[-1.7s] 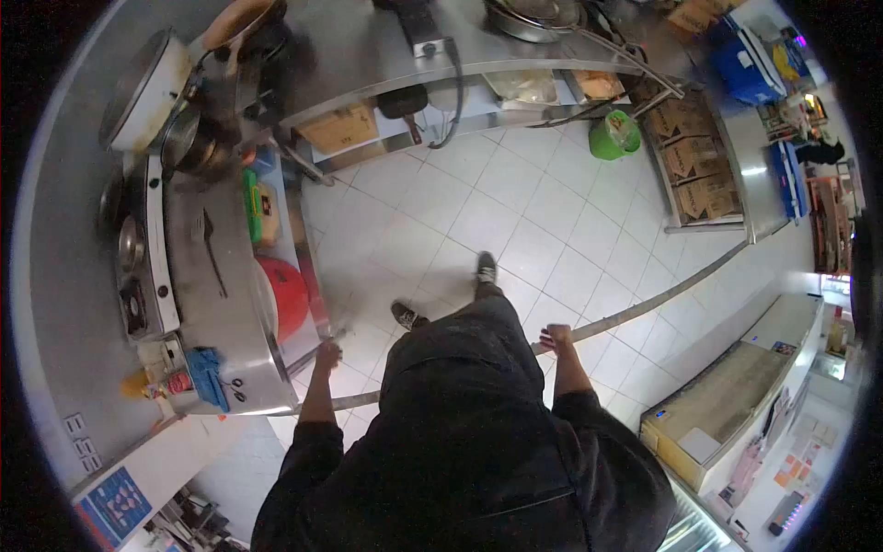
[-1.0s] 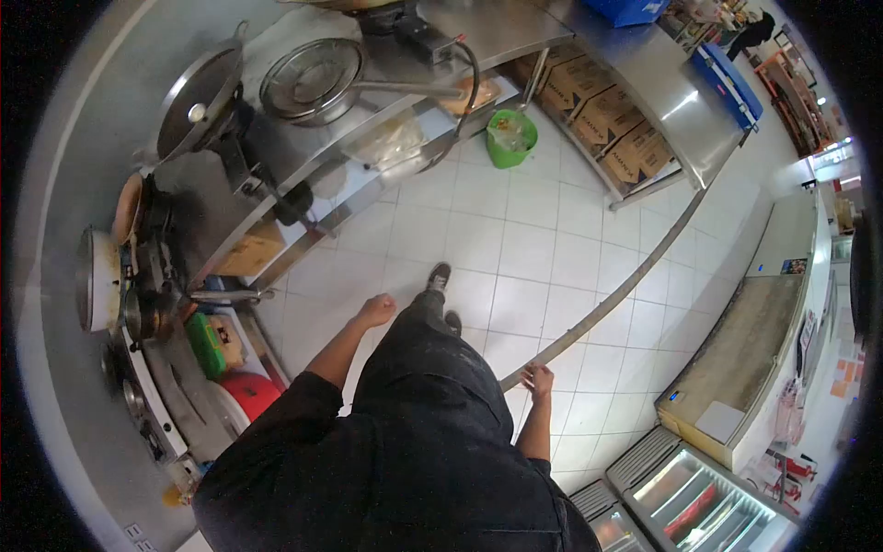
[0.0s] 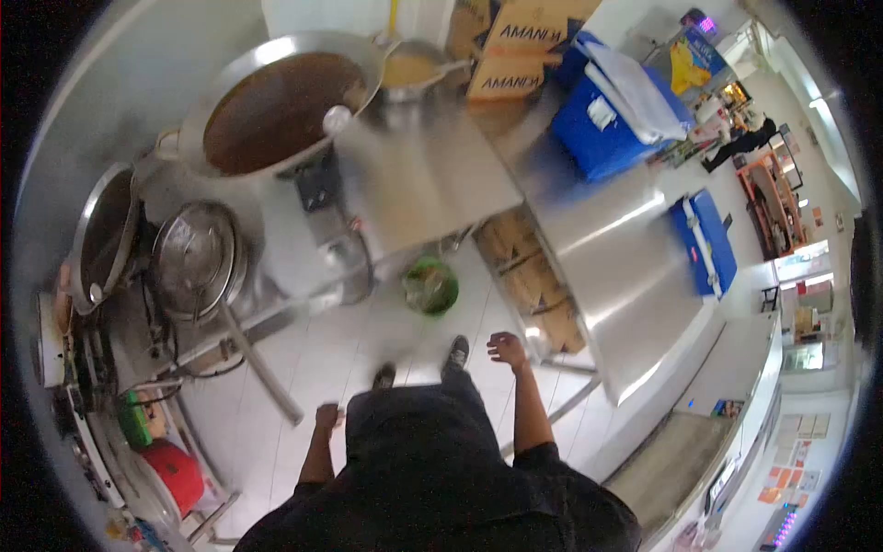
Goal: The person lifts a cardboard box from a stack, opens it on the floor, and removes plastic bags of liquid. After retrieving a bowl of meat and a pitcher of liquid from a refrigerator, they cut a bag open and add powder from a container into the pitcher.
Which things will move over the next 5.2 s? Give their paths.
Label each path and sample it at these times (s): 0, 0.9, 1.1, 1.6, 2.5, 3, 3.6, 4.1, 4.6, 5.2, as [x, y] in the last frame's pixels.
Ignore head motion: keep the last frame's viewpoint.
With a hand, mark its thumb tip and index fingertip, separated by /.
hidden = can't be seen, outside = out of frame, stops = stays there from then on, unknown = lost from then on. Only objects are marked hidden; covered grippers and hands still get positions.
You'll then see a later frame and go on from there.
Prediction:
metal baking tray: hidden outside outside outside [656, 90] [651, 62] stops
left hand: [334, 402]/[339, 406] [402, 300]/[403, 303] [412, 310]/[412, 316] [427, 270]/[425, 275] [402, 300]/[401, 300] [502, 93]/[501, 103] outside outside outside outside
right hand: [491, 338]/[489, 336] outside outside outside [685, 115]/[679, 122] [675, 28]/[672, 39] outside outside outside outside

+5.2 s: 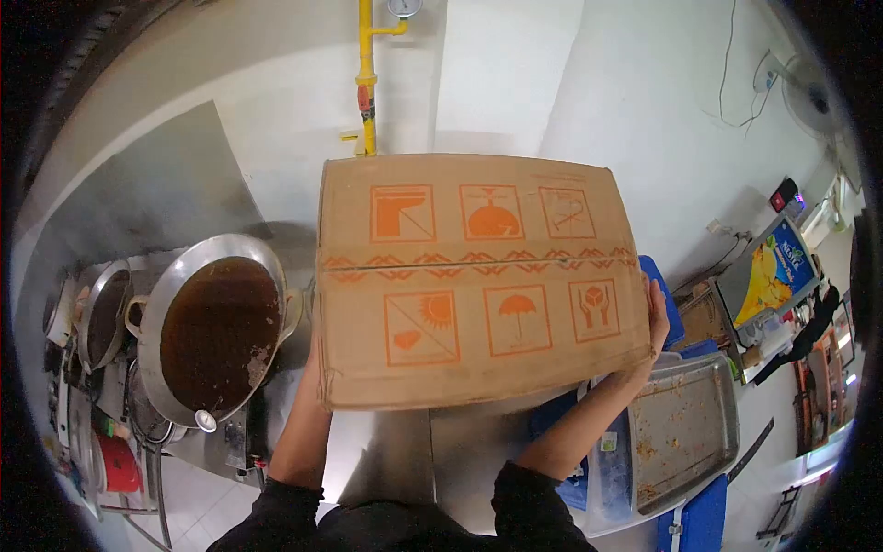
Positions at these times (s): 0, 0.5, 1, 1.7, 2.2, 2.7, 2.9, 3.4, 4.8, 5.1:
cardboard box with orange symbols: [477, 279] [471, 278] [408, 364] outside outside outside outside [167, 524] [195, 493] [193, 490]
strip of printed packing tape: [477, 262] [474, 272] [434, 358] outside outside outside outside [171, 527] [190, 490] [190, 490]
left hand: [329, 281]/[376, 277] [315, 285]/[358, 278] [247, 361]/[298, 354] outside unknown
right hand: [659, 283]/[632, 262] [640, 284]/[622, 268] [530, 371]/[527, 347] [285, 538]/[292, 529] outside outside [178, 540]/[187, 541] [182, 503]/[190, 505] [207, 435]/[208, 439] [212, 437]/[214, 440]

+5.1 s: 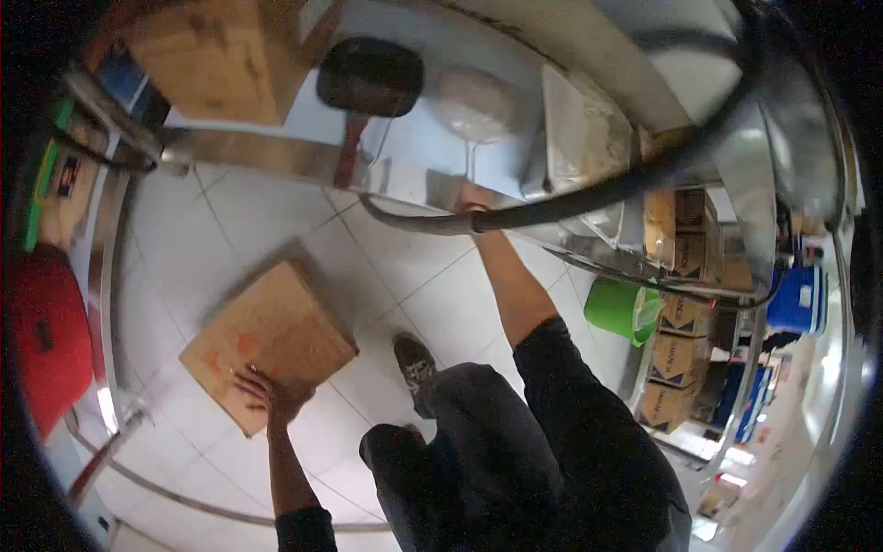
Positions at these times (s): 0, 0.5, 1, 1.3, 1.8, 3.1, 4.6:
wire mesh strainer: [476, 106] [499, 233] [653, 216] [640, 210] stops
left hand: [312, 390]/[245, 371] [295, 380]/[236, 368] [309, 388]/[242, 377] [312, 390]/[244, 374] [314, 392]/[242, 379] [315, 391]/[241, 377] [249, 420]/[238, 427]
right hand: [458, 179]/[455, 186] [517, 339]/[514, 348] [622, 263]/[618, 268] [612, 252]/[611, 258] [492, 285]/[498, 280] [514, 178]/[521, 170] [311, 392]/[292, 364]

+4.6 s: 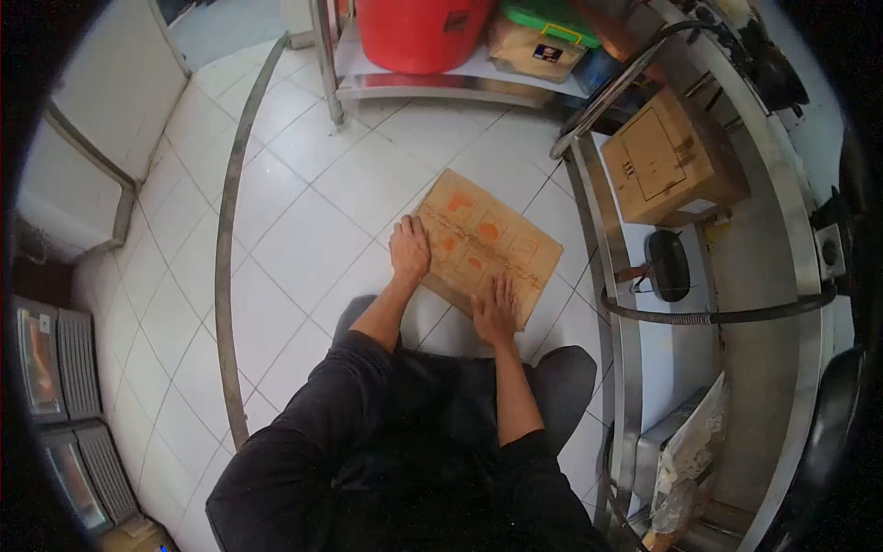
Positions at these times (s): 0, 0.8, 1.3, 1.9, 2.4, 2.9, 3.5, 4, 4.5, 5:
cardboard box with orange symbols: [483, 248] [490, 284] [508, 269] [512, 282] [512, 282] [509, 280] [505, 279] [509, 280] [510, 279] [507, 270]
strip of printed packing tape: [483, 247] [491, 282] [511, 270] [521, 279] [531, 277] stops
left hand: [427, 234]/[416, 221] [431, 317]/[423, 317] [459, 302]/[448, 247] [499, 350]/[514, 309] [507, 347]/[519, 308] [511, 355]/[530, 339] [509, 350]/[529, 340] [508, 359]/[532, 340] [496, 352]/[517, 326] [490, 337]/[510, 323]
right hand: [475, 297]/[495, 276] [460, 322]/[498, 291] [484, 354]/[510, 290] [523, 376]/[527, 352] [513, 381]/[521, 372] [524, 366]/[529, 355] [504, 368]/[509, 361] [496, 359]/[493, 358] [517, 379]/[512, 379] [522, 346]/[531, 344]

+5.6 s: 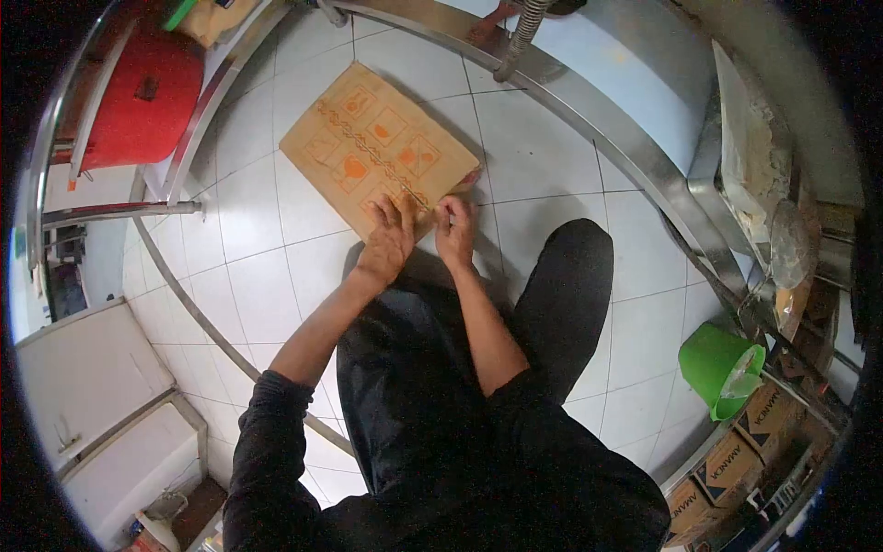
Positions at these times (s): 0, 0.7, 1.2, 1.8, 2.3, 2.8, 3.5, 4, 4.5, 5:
cardboard box with orange symbols: [379, 149] [377, 148] [376, 149] [375, 148] [369, 144] [369, 141] [368, 140] [369, 140] [365, 140] [351, 144]
left hand: [398, 235]/[411, 208] [400, 235]/[404, 204] [402, 235]/[404, 201] [401, 235]/[404, 203] [393, 228]/[397, 200] [391, 223]/[394, 193] [394, 226]/[396, 196] [398, 224]/[393, 196] [408, 209]/[383, 186] [403, 208]/[372, 183]
right hand: [438, 207]/[443, 202] [430, 228]/[432, 221] [446, 218]/[442, 208] [444, 220]/[440, 208] [430, 209]/[425, 216] [434, 196]/[434, 187] [418, 202]/[431, 189] [418, 201]/[429, 186] [422, 194]/[429, 192] [417, 193]/[425, 207]

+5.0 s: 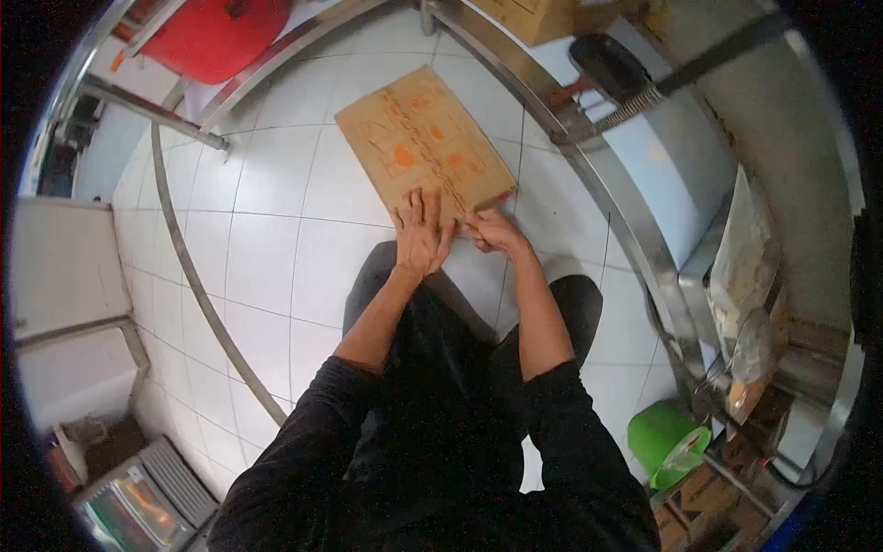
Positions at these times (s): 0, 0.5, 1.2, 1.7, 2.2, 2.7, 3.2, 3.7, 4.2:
cardboard box with orange symbols: [425, 149] [411, 147] [405, 150] [406, 148] [419, 148] [417, 149] [400, 158] [400, 169] [401, 171]
strip of printed packing tape: [425, 149] [413, 137] [356, 43] [366, 46] [386, 61] stops
left hand: [449, 223]/[430, 191] [445, 216]/[424, 187] [446, 215]/[418, 184] [452, 217]/[411, 178] [427, 180]/[381, 163] [376, 172]/[353, 184] [329, 200]/[301, 208] [397, 206]/[343, 186] [387, 221]/[365, 197]
right hand: [463, 215]/[466, 229] [428, 158]/[431, 173] outside/[275, 0] [345, 17]/[350, 20] [439, 186]/[449, 152] [414, 176]/[437, 165] [397, 184]/[404, 178] [453, 262]/[455, 250] [407, 195]/[385, 161]

